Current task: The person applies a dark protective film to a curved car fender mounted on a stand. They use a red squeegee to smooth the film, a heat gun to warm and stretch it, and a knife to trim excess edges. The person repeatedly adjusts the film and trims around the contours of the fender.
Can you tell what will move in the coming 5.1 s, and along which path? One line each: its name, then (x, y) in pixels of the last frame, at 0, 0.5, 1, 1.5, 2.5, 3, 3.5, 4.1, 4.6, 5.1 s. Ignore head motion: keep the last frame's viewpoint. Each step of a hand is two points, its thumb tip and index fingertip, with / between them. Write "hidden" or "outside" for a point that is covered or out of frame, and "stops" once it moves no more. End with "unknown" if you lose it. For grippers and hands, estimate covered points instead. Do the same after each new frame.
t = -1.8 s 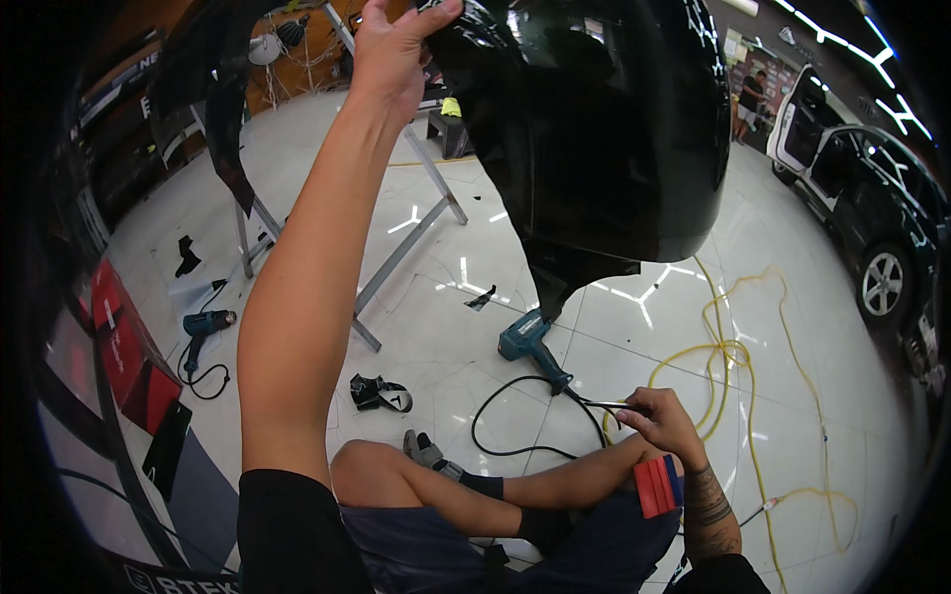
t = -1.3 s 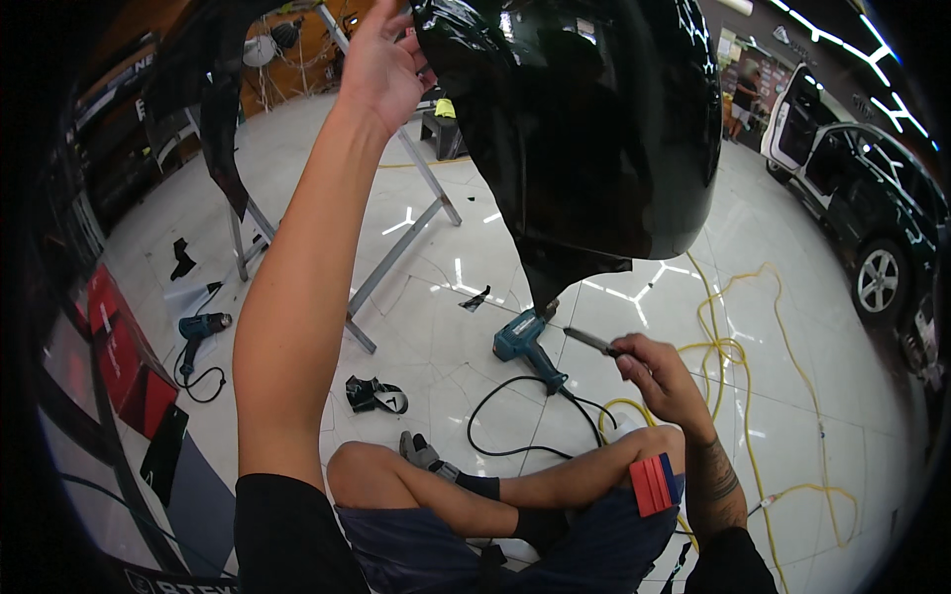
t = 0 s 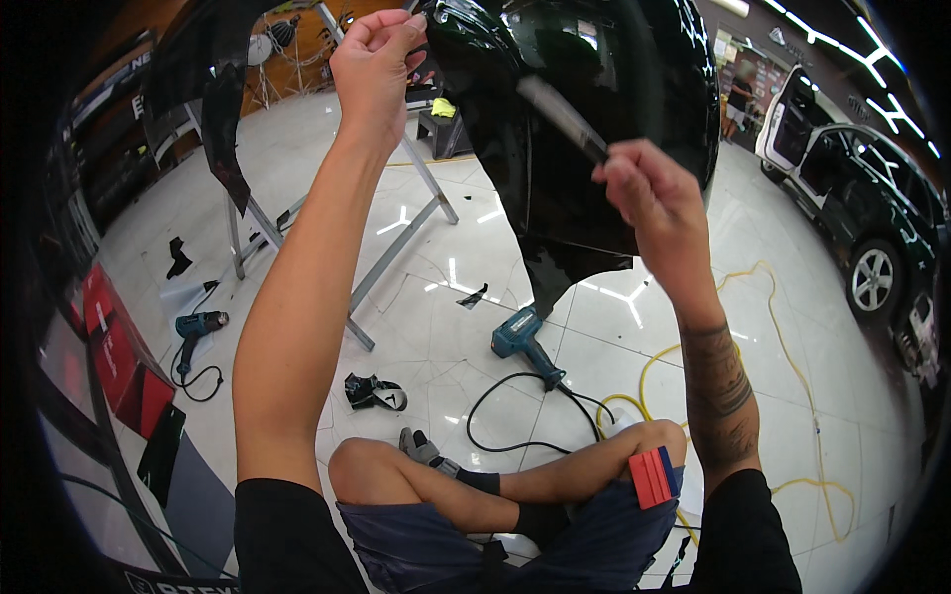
slim metal utility knife: (566, 120) (501, 26) (486, 30) (475, 32) (474, 45) (487, 62) (511, 93) (519, 125) (523, 160) (518, 172)
left hand: (413, 23)/(406, 17) (428, 27)/(424, 9) (429, 35)/(424, 7) (430, 30)/(433, 12) (428, 28)/outside (423, 32)/outside (417, 38)/outside (401, 52)/(376, 8) (381, 61)/(360, 19) (366, 73)/(345, 31)
right hand: (608, 169)/(600, 171) (539, 54)/(549, 60) (524, 41)/(538, 47) (518, 36)/(527, 50) (505, 53)/(516, 66) (503, 85)/(516, 77) (514, 114)/(529, 116) (518, 149)/(530, 148) (515, 183)/(527, 183) (512, 201)/(528, 201)

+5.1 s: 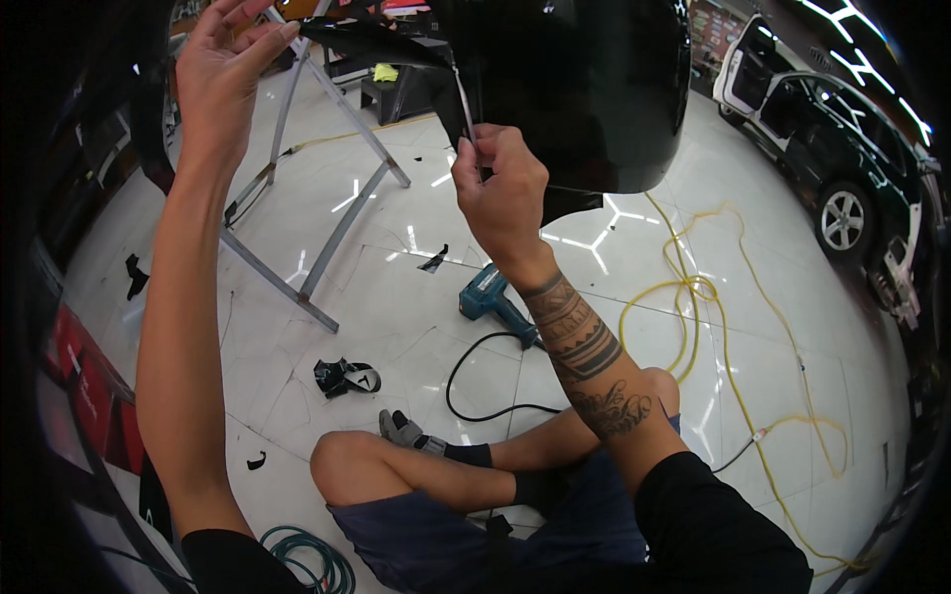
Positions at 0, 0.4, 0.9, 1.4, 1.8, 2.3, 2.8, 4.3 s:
slim metal utility knife: (465, 111) (469, 138) (470, 174) (465, 262) (554, 329) (531, 210) (524, 200) (621, 285)
long pointed strip of dark film: (394, 49) (390, 59) (367, 73) (258, 195) (354, 226) (457, 262) (480, 278) (384, 395)
left hand: (285, 25)/outside (271, 34)/outside (248, 56)/(227, 17) (193, 144)/(186, 123) (416, 282)/(396, 257) (477, 199)/(480, 205) (480, 199)/(484, 208) (374, 312)/(370, 292)
right hand: (462, 145)/(480, 142) (460, 163)/(479, 165) (461, 193)/(475, 197) (469, 281)/(478, 282) (568, 333)/(568, 326) (559, 227)/(563, 223) (552, 213)/(555, 208) (633, 298)/(638, 293)

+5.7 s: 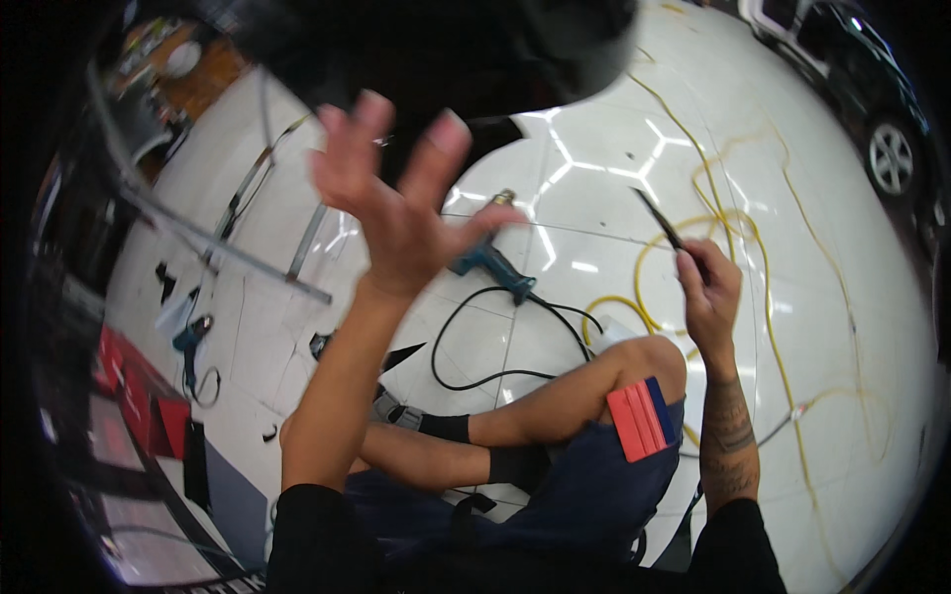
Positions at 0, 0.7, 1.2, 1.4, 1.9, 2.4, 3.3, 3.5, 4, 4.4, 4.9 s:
slim metal utility knife: (661, 221) (428, 309) (499, 333) (510, 344) (511, 374) (505, 396) (507, 397) (505, 397) (505, 390) (497, 383) (497, 366)
left hand: (498, 206)/(436, 122) (395, 321)/(393, 313) (357, 322)/(366, 298) (354, 322)/(363, 298) (368, 327)/(378, 309) (371, 330)/(379, 311) (367, 329)/(373, 313) (374, 329)/(382, 314) (389, 341)/(396, 328) (153, 441)/(151, 414) (142, 405)/(141, 379)
right hand: (679, 252)/(677, 253) (447, 321)/(436, 312) (512, 352)/(499, 345) (523, 356)/(518, 353) (527, 382)/(528, 381) (519, 391)/(524, 390) (520, 393)/(525, 391) (520, 392)/(525, 390) (515, 391)/(522, 385) (506, 387)/(513, 383) (510, 372)/(518, 370)

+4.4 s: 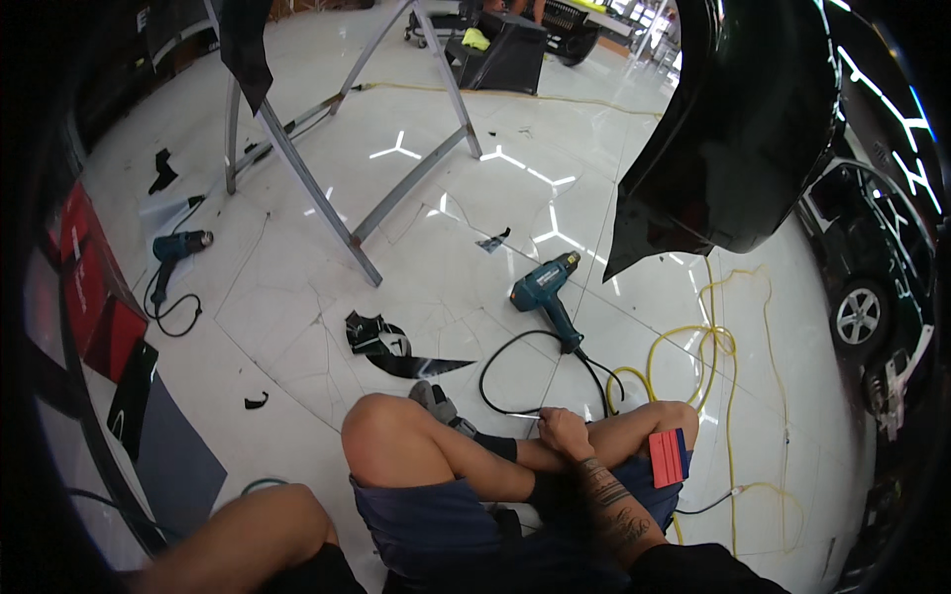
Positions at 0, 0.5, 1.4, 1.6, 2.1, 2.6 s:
slim metal utility knife: (528, 416) (533, 401) (709, 495) (693, 543) (692, 593) outside
left hand: (361, 434)/(380, 384) (363, 363)/(378, 314) (684, 249)/(669, 231) (783, 283)/(771, 271) (720, 384)/(719, 376) (745, 311)/(739, 301)
right hand: (537, 422)/(541, 420) (546, 410)/(550, 409) (707, 501)/(703, 500) (692, 555)/(693, 552) outside outside

